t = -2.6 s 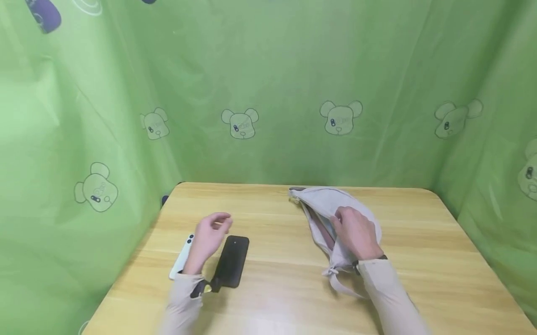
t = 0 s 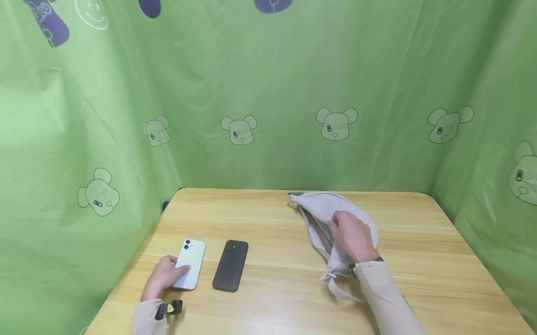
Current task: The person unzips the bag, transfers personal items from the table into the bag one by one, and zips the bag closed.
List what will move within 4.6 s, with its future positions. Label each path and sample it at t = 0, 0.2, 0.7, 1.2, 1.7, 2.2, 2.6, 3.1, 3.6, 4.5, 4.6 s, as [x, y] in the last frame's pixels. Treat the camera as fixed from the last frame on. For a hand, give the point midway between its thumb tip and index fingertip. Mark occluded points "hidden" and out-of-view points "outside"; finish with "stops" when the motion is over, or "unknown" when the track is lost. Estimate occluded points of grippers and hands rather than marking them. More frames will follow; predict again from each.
white smartphone: [189, 264] [188, 264] [189, 260] [192, 255] [199, 242] [208, 231] [214, 221] [228, 213] [242, 208] [276, 218] [281, 221]
left hand: [198, 263] [197, 262] [198, 259] [200, 253] [208, 241] [217, 231] [223, 223] [237, 214] [251, 210] [285, 218] [290, 220]

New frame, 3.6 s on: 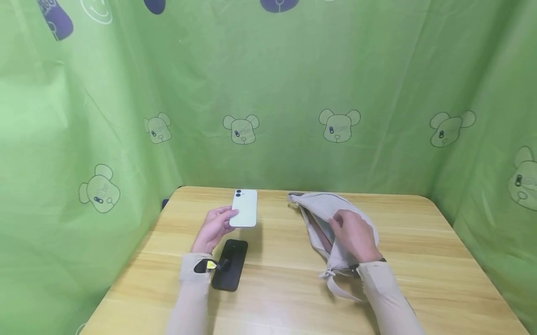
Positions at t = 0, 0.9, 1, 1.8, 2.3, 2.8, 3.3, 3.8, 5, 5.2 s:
white smartphone: [244, 207] [279, 218] [284, 221] [307, 228] [317, 227] [321, 228] [322, 227] [325, 228] hidden hidden
left hand: [252, 210] [286, 218] [291, 220] [313, 225] [324, 226] [327, 227] [324, 225] [331, 224] [339, 222] [339, 222]

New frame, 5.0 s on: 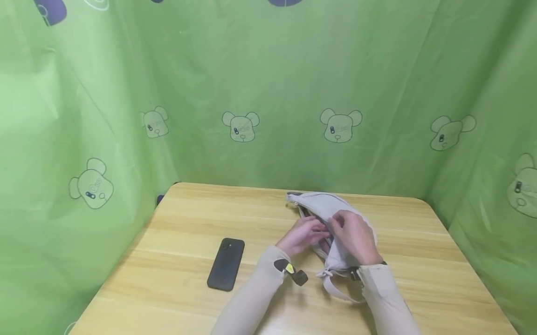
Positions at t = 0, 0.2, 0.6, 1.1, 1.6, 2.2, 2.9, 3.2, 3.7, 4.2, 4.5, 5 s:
left hand: [338, 224] [338, 223] [337, 223] [333, 223] [299, 224] [259, 233] [244, 254] [244, 257] [246, 261] [241, 258] [234, 256] [233, 255]

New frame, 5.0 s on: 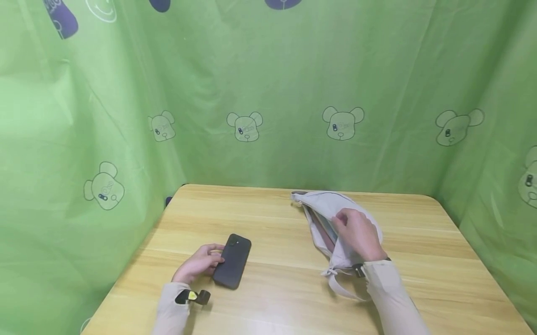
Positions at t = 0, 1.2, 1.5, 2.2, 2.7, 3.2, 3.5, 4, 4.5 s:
black smartphone: [232, 261] [237, 253] [240, 245] [251, 228] [260, 220] [268, 215] [277, 211] [288, 211] [297, 217]
left hand: [239, 253] [242, 246] [245, 240] [255, 223] [263, 215] [271, 210] [281, 208] [292, 208] [302, 213]

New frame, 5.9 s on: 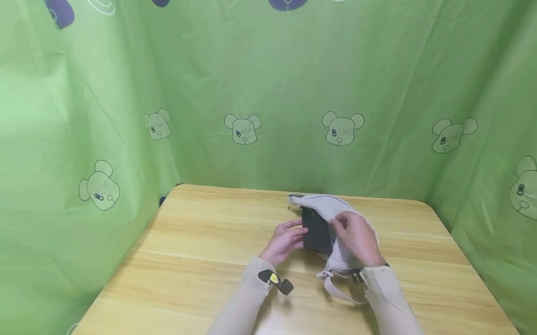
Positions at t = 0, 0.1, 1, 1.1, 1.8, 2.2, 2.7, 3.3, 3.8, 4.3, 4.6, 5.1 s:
left hand: [319, 225] [319, 224] [326, 229] [327, 230] [329, 227] [332, 225] [336, 232] [339, 228] [333, 225] [329, 227] [326, 227] [324, 228]
right hand: [345, 221] [345, 221] [345, 220] [345, 221] [345, 220] [344, 221] [344, 221] [343, 222] [341, 223] [341, 227] [341, 232] [341, 233]

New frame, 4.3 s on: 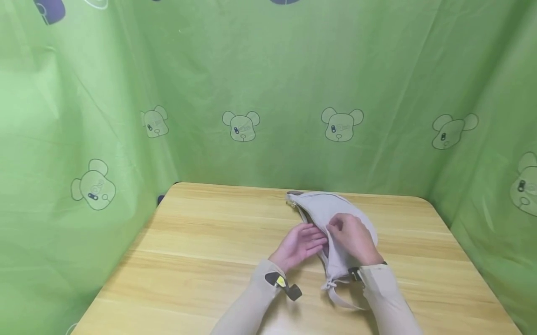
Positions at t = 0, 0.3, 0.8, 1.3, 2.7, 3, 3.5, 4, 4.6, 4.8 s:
light gray zippered bag: [338, 230] [338, 230] [337, 230] [340, 234] [343, 236] [342, 236] [341, 236] [333, 234] [324, 229] [320, 227]
left hand: [328, 225] [326, 225] [324, 226] [310, 221] [307, 200] [309, 200] [309, 203] [289, 206] [285, 211] [282, 214]
right hand: [341, 225] [340, 230] [340, 231] [344, 229] [387, 259] [381, 260] [379, 256] [377, 246] [371, 235] [367, 229]

